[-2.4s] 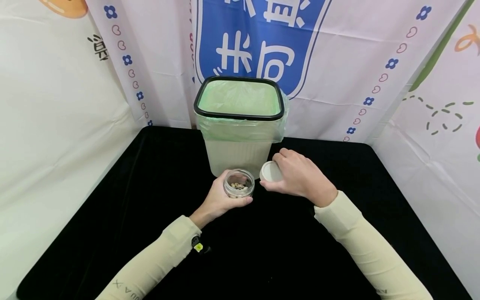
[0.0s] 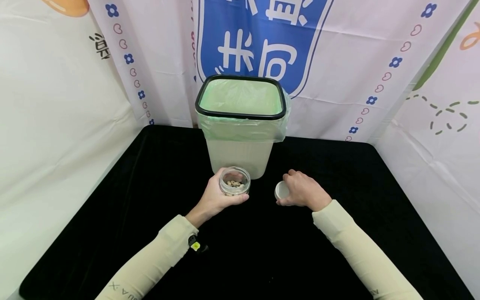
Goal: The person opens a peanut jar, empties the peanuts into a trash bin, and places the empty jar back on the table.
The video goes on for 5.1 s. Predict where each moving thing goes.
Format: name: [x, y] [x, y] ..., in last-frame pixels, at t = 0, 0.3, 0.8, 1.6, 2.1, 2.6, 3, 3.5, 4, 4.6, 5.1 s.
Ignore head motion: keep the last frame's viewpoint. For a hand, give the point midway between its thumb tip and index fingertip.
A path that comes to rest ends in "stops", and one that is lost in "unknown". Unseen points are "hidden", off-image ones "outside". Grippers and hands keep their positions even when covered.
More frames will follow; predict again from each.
clear plastic jar: [235, 182] [235, 182] [233, 183] [231, 182] [228, 181] [223, 179] [220, 177] [213, 173] [205, 170] [195, 161] [189, 154]
left hand: [237, 183] [236, 183] [235, 183] [233, 183] [230, 182] [225, 180] [222, 178] [215, 173] [207, 169] [198, 160] [192, 153]
right hand: [275, 194] [275, 195] [275, 196] [272, 186] [272, 178] [275, 173] [279, 168] [285, 162] [285, 155] [284, 147] [285, 140]

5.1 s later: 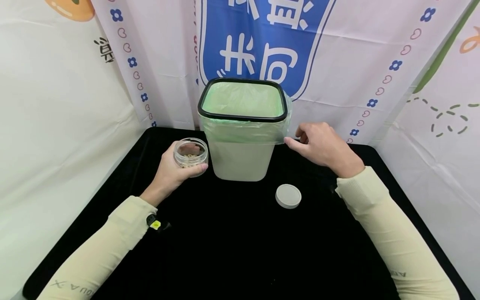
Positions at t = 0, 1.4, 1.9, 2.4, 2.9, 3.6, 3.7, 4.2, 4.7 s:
clear plastic jar: [191, 156] [173, 128] [170, 115] [168, 104] [169, 95] [173, 87] [172, 87] [177, 84] [182, 83]
left hand: [194, 154] [177, 126] [175, 114] [174, 105] [174, 97] [176, 90] [176, 89] [180, 87] [185, 87]
right hand: [286, 142] [284, 119] [282, 113] [287, 110] [286, 106] [279, 105] stops

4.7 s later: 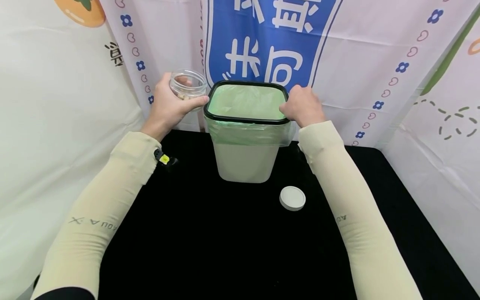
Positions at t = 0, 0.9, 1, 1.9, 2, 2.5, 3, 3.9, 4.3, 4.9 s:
clear plastic jar: [188, 86] [194, 81] [194, 80] [204, 78] [205, 77] [207, 79] [207, 79] [212, 82] [214, 83] [216, 84]
left hand: [192, 89] [195, 86] [195, 85] [200, 81] [201, 82] [202, 84] [202, 83] [205, 86] stops

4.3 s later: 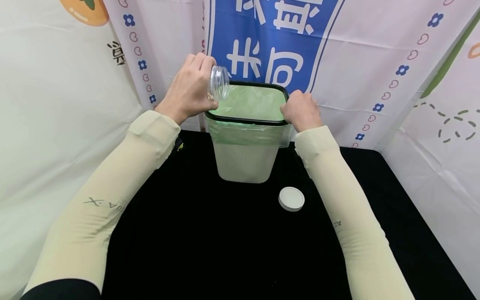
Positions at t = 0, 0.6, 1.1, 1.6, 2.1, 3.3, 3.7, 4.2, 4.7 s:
clear plastic jar: [215, 83] [217, 84] [218, 82] [217, 84] [221, 83] [225, 86] [229, 87] [231, 87] [233, 87]
left hand: [207, 86] [208, 84] [208, 82] [208, 83] [210, 80] [214, 79] [220, 78] [220, 75] [223, 75]

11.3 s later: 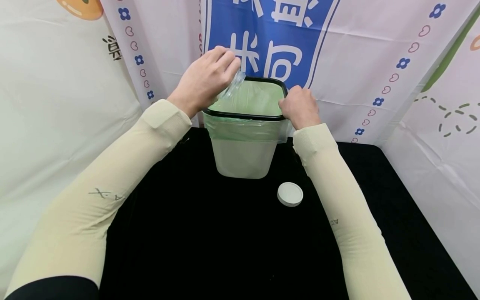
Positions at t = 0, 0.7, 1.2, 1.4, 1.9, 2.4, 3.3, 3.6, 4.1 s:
clear plastic jar: [229, 83] [227, 83] [226, 81] [226, 81] [224, 79] [221, 76] [215, 72] [212, 72] [209, 73]
left hand: [218, 67] [215, 73] [214, 77] [213, 78] [213, 80] [213, 80] [209, 78] stops

